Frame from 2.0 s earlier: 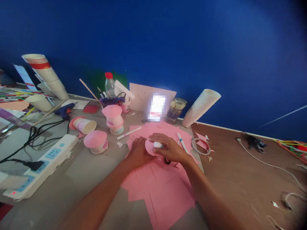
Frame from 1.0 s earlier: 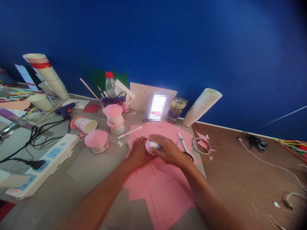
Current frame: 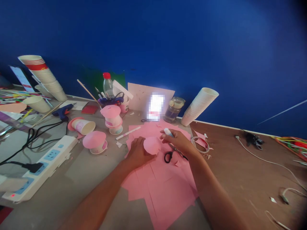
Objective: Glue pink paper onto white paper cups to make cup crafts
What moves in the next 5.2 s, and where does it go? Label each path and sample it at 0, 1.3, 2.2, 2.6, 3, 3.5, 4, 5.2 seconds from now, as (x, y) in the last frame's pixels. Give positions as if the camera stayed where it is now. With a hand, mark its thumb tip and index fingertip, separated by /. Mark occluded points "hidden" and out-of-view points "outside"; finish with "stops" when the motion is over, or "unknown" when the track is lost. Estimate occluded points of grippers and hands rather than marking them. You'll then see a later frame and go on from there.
white and blue glue stick: (168, 133) (168, 155) (167, 155) (166, 154) (176, 150) (153, 156) stops
left hand: (155, 156)/(149, 143) (154, 155)/(149, 145) (156, 155)/(149, 144) (156, 155)/(149, 144) (155, 155)/(149, 144) (150, 151)/(151, 147) (151, 151)/(153, 148) (148, 153)/(150, 146)
right hand: (163, 136)/(160, 133) (161, 151)/(165, 152) (162, 147)/(163, 154) (159, 147)/(163, 154) (168, 147)/(166, 145) (148, 156)/(145, 143) (148, 156)/(145, 144) (149, 156)/(145, 147)

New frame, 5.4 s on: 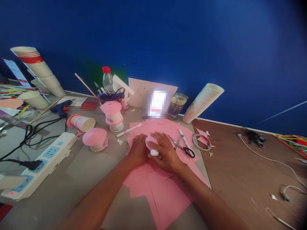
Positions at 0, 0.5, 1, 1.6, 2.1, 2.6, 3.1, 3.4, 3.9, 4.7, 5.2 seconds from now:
white and blue glue stick: (155, 153) (155, 153) (156, 161) (155, 164) (156, 162) (156, 157) (168, 140) (170, 140) (167, 138) (166, 139) (181, 133)
shallow pink paper cone: (151, 142) (152, 142) (150, 144) (148, 144) (149, 144) (149, 143) (151, 141) (152, 141) (152, 142) (152, 142) (164, 134)
short white paper cup: hidden (150, 152) (150, 152) (150, 152) (150, 152) (150, 152) (150, 152) (150, 152) (155, 151) (154, 152) (164, 145)
left hand: (150, 151)/(152, 144) (142, 137)/(146, 134) (146, 135)/(148, 141) (146, 137)/(144, 141) (145, 134)/(141, 142) (146, 140)/(144, 143) (146, 138)/(141, 142) (146, 137)/(143, 141) (147, 138)/(143, 142) (148, 138)/(145, 142) (146, 137)/(146, 132)
right hand: (151, 154)/(147, 144) (154, 153)/(148, 144) (154, 161)/(146, 153) (154, 164)/(144, 157) (155, 163)/(145, 156) (153, 159)/(145, 150) (161, 141)/(158, 134) (165, 134)/(163, 135) (161, 138)/(160, 135) (160, 139)/(159, 135) (175, 130)/(175, 127)

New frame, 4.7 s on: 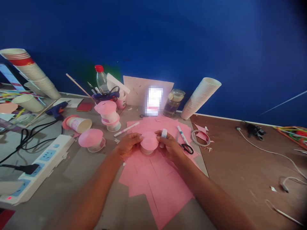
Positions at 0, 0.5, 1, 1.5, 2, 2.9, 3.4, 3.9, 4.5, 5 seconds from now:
white and blue glue stick: (164, 137) (177, 130) (175, 131) (186, 128) (185, 130) (169, 142) (170, 136) (176, 140) (156, 152) (158, 145)
shallow pink paper cone: (149, 141) (161, 132) (158, 135) (171, 127) (171, 128) (153, 155) (133, 133) (139, 137) (149, 147) (149, 144)
short white paper cup: (148, 151) (156, 144) (153, 147) (153, 144) stops
left hand: (144, 136)/(142, 141) (143, 135)/(143, 130) (153, 148)/(149, 137) (140, 138)/(140, 127) (132, 142)/(139, 133) (152, 153)/(148, 147) (136, 133)/(137, 128) (122, 127)/(141, 124) (141, 135)/(156, 134) (142, 136)/(153, 130)
right hand: (157, 137)/(157, 133) (171, 128)/(172, 124) (167, 129)/(169, 126) (180, 125)/(185, 122) (180, 125)/(184, 122) (161, 144)/(162, 141) (167, 141)/(161, 132) (173, 146)/(174, 137) (155, 153)/(152, 147) (159, 146)/(156, 142)

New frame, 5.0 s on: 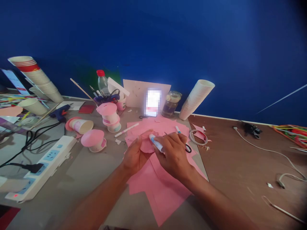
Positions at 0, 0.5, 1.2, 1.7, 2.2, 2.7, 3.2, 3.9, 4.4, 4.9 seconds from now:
white and blue glue stick: (156, 143) (160, 144) (151, 149) (157, 142) (159, 140) (172, 138) (157, 145) (159, 142) (167, 139) (157, 145)
shallow pink paper cone: (148, 142) (147, 144) (146, 147) (150, 144) (153, 147) (152, 144) (148, 143) (154, 148) (153, 146) (146, 141)
left hand: (141, 135)/(151, 129) (142, 134)/(151, 129) (138, 132)/(154, 133) (153, 144)/(155, 138) (153, 148)/(156, 138) (150, 145)/(152, 129) (144, 135)/(152, 130) (153, 144)/(157, 135) (150, 143)/(153, 132) (141, 134)/(149, 127)
right hand: (157, 144)/(154, 140) (158, 144)/(157, 141) (153, 150)/(146, 146) (155, 144)/(152, 139) (158, 142)/(154, 137) (170, 141)/(169, 135) (155, 147)/(152, 142) (158, 143)/(154, 140) (164, 141)/(165, 135) (155, 147)/(153, 143)

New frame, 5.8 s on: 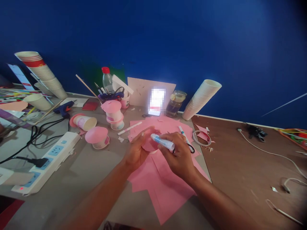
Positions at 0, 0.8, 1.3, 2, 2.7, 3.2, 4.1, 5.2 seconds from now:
white and blue glue stick: (163, 142) (158, 148) (158, 153) (158, 149) (162, 149) (154, 153) (161, 145) (161, 145)
left hand: (146, 132)/(153, 126) (151, 136)/(155, 129) (147, 133)/(153, 127) (148, 136)/(154, 129) (143, 130)/(151, 127) (148, 134)/(157, 133) (145, 132)/(152, 129) (144, 131)/(150, 127)
right hand: (161, 144)/(160, 139) (155, 149)/(152, 144) (156, 156)/(151, 151) (156, 152)/(153, 148) (160, 150)/(158, 148) (152, 155)/(148, 150) (162, 146)/(158, 142) (161, 147)/(156, 142)

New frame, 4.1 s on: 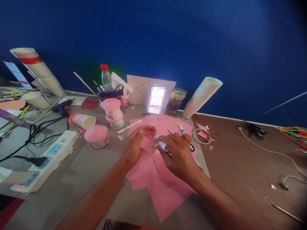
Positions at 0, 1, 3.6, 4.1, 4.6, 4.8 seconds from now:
right hand: (162, 145)/(158, 141) (161, 145)/(156, 141) (162, 141)/(158, 137) (154, 150)/(151, 145) (159, 149)/(156, 146) (156, 149)/(153, 144)

